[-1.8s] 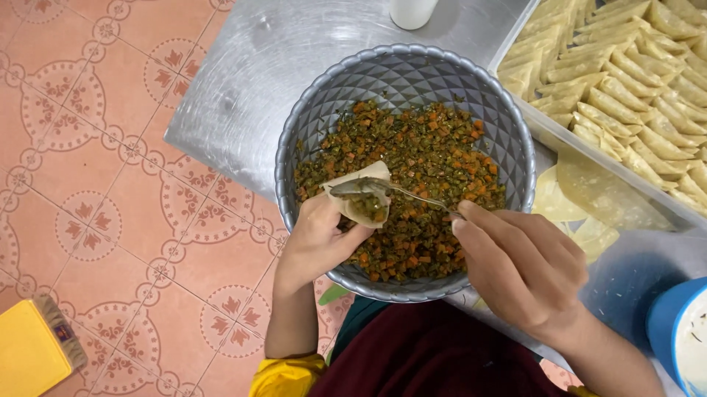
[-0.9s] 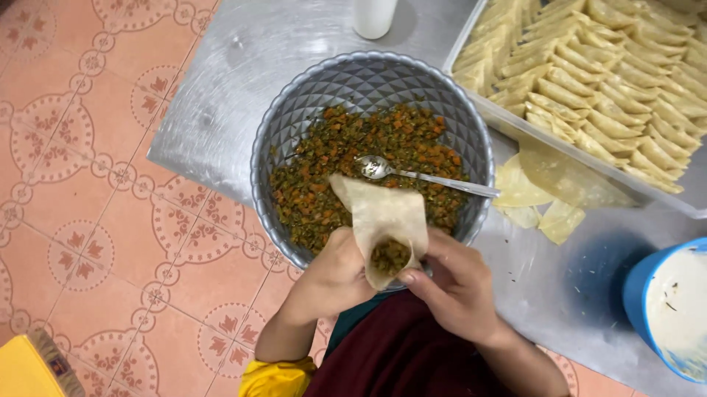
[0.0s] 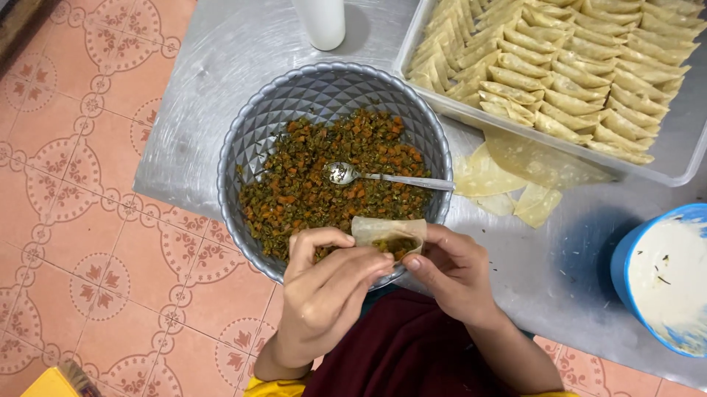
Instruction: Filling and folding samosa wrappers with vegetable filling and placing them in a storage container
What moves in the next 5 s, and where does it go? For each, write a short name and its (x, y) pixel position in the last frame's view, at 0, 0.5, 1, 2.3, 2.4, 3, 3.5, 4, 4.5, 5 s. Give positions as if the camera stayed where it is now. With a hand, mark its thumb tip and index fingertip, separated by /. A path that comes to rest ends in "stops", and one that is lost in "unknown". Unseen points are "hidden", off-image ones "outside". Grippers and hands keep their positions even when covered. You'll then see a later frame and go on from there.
filled samosa wrapper: (390, 237) (394, 240) (398, 234) (401, 233) (389, 223) (396, 229) (431, 280) (477, 291) (510, 275) (529, 304)
left hand: (374, 264)/(387, 257) (386, 249)/(380, 242) (396, 262)/(392, 241) (410, 266)/(419, 251) (396, 261)/(405, 234) (389, 243)/(391, 222) (412, 298)/(420, 298) (471, 379)/(454, 289) (490, 282)/(502, 262) (535, 331)/(561, 281)
right hand: (408, 259)/(402, 232) (405, 266)/(394, 232) (408, 261)/(402, 230) (433, 238)/(438, 195) (436, 238)/(432, 184) (413, 257)/(438, 204) (457, 253)/(457, 213) (494, 300)/(525, 245) (512, 297)/(549, 258) (558, 330)/(543, 296)

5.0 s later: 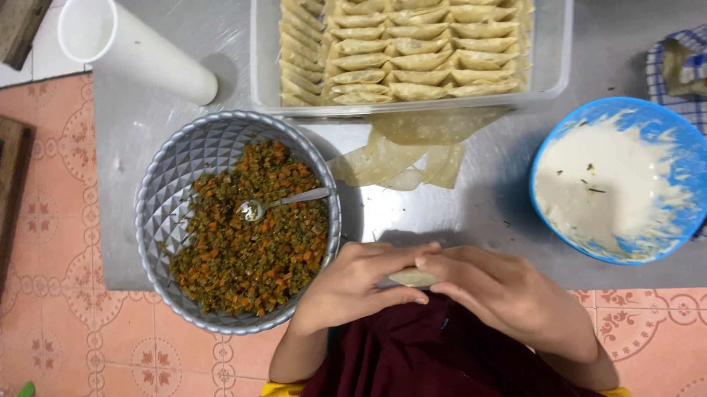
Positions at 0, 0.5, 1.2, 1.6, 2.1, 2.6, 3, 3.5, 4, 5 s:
filled samosa wrapper: (412, 277) (419, 232) (407, 226) (397, 232) (404, 261) (389, 267) (392, 260) (391, 269) (383, 276) (380, 277)
left hand: (424, 302)/(433, 244) (428, 262)/(412, 232) (417, 253)/(418, 212) (411, 268)/(404, 205) (406, 298)/(412, 279) (387, 306)/(393, 244) (393, 299)/(401, 232) (384, 309)/(397, 234) (372, 320)/(388, 242) (373, 317)/(381, 236)
right hand: (448, 292)/(426, 263) (555, 198)/(567, 175) (457, 248)/(413, 242) (431, 249)/(396, 239) (479, 230)/(431, 220) (529, 225)/(518, 202) (596, 195)/(591, 205) (497, 270)/(442, 258) (503, 263)/(453, 265) (439, 307)/(410, 274)

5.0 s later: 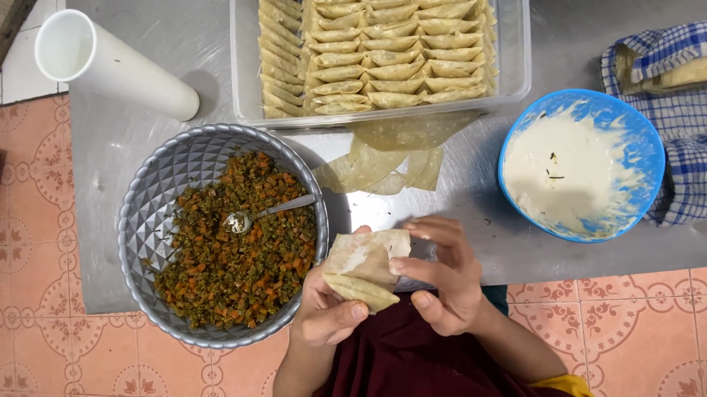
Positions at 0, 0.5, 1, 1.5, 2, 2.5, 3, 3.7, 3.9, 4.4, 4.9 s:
filled samosa wrapper: (366, 272) (358, 263) (351, 243) (364, 253) (378, 256) (396, 252) (395, 253) (397, 262) (386, 267) (374, 264) (377, 269)
left hand: (361, 312)/(365, 234) (358, 302)/(356, 225) (356, 275)/(350, 213) (376, 286)/(351, 227) (386, 285)/(376, 243) (397, 280)/(391, 253) (387, 270)/(381, 231) (396, 279)/(392, 273) (393, 280)/(392, 281) (385, 272)/(391, 274) (395, 282)/(397, 279)
right hand: (422, 296)/(394, 266) (425, 315)/(401, 284) (379, 298)/(379, 275) (409, 287)/(431, 221) (409, 272)/(433, 244) (419, 251)/(447, 219) (413, 262)/(439, 222) (434, 252)/(432, 230) (423, 255)/(420, 235) (410, 262)/(409, 232) (408, 275)/(393, 241)

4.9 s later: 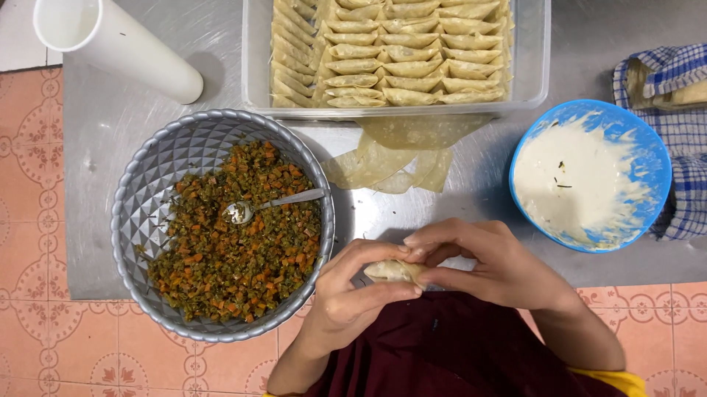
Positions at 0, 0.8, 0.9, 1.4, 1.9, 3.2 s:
filled samosa wrapper: (395, 272) (388, 255) (387, 254) (377, 253) (389, 247) (433, 246)
left hand: (415, 288)/(418, 284) (404, 269)/(386, 246) (402, 268)/(382, 244) (399, 266)/(381, 240) (394, 251)/(386, 236) (425, 281)/(411, 246)
right hand: (425, 280)/(412, 245) (414, 257)/(397, 237) (418, 265)/(401, 239) (405, 257)/(398, 240) (405, 254)/(397, 236) (452, 246)/(447, 228)

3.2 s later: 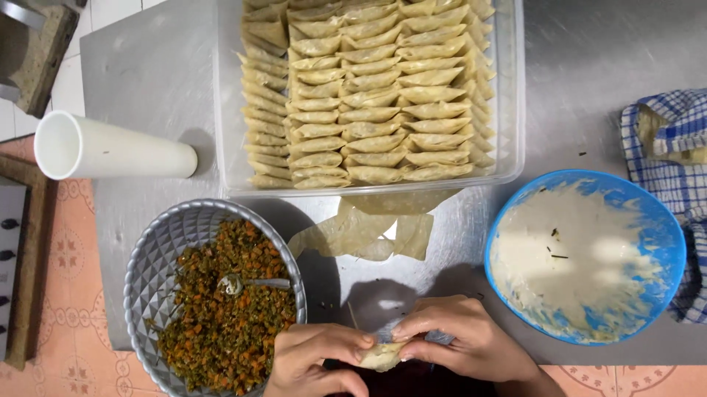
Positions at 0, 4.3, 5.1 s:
filled samosa wrapper: (381, 355) (269, 42) (269, 42)
stack of wrapper strips: (674, 148) outside outside
left hand: (372, 394)/(359, 354) (120, 228)/(106, 213) (409, 227)/(408, 221)
right hand: (400, 357)/(395, 337) outside outside

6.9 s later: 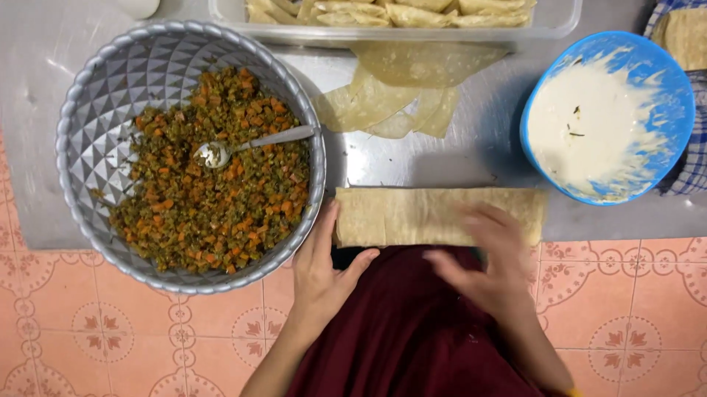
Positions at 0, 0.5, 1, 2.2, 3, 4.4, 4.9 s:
metal spoon: (250, 144) (250, 144) (250, 144) (250, 144) (250, 144) (236, 165) (279, 166)
thin samosa wrapper: hidden (573, 217) (500, 287) (449, 259) (429, 279) (86, 220) (83, 224)
left hand: (371, 254)/(331, 206) (356, 271)/(359, 260) (434, 307)/(433, 244) (419, 257)/(412, 247) (375, 300)/(401, 290) (141, 212)/(116, 203) (139, 213)/(103, 203)
right hand: (438, 254)/(460, 219) (593, 225)/(606, 220) (544, 285)/(552, 297) (495, 256)/(478, 226) (455, 255)/(478, 223) (253, 152)/(234, 152) (304, 169)/(290, 157)

